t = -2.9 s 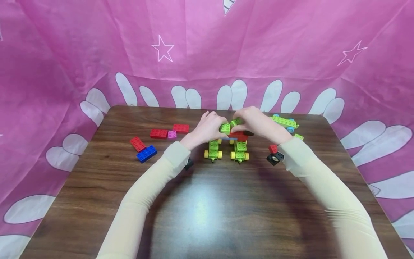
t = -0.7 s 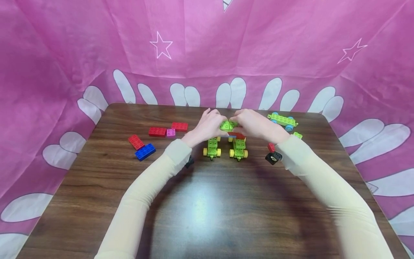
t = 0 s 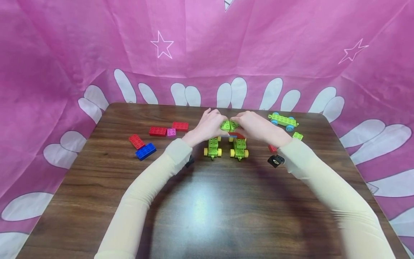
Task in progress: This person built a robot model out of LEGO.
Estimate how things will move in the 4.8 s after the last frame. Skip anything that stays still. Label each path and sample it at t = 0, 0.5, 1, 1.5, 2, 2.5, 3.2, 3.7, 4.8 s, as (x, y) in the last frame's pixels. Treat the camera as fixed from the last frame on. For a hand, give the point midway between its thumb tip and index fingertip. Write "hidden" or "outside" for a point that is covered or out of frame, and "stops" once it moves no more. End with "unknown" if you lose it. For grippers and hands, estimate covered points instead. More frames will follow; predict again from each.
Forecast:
left hand: (233, 129) (233, 129) (233, 129) (233, 130) (233, 130) (229, 128) (229, 128) (226, 127) (218, 125)

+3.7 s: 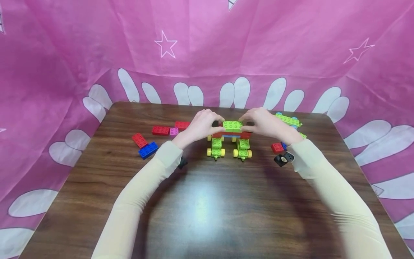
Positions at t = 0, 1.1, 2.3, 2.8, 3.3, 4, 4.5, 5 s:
left hand: (229, 126) (221, 125) (216, 126) (216, 126) (216, 126) (192, 130) (169, 140) (164, 148)

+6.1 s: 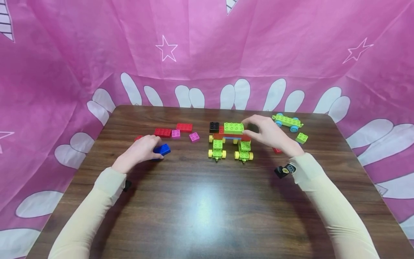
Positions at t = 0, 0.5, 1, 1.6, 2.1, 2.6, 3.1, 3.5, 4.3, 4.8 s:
blue rectangular brick: (161, 150) (166, 146) (183, 123) (222, 120) (233, 123) stops
left hand: (164, 152) (164, 149) (180, 126) (219, 122) (231, 123) stops

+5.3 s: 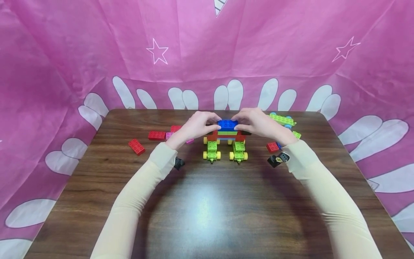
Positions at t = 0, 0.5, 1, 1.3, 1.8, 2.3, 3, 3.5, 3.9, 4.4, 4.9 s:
blue rectangular brick: (279, 145) (279, 145) (279, 145) (279, 145) (279, 145) (279, 145) (284, 145) (284, 144) (284, 143) (286, 133) (269, 124)
left hand: (225, 124) (225, 125) (225, 124) (222, 124) (210, 127) stops
right hand: (237, 125) (237, 126) (237, 125) (237, 125) (247, 123) (274, 124) (287, 143) (285, 145) (286, 144) (288, 134) (270, 124)

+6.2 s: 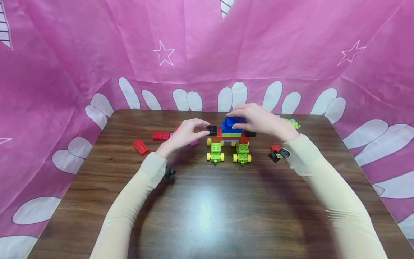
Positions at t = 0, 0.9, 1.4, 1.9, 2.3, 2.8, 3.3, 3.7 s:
left hand: (214, 129) (214, 129) (213, 129) (215, 127) (227, 120) (231, 121) stops
right hand: (233, 123) (230, 123) (238, 123) (243, 123) stops

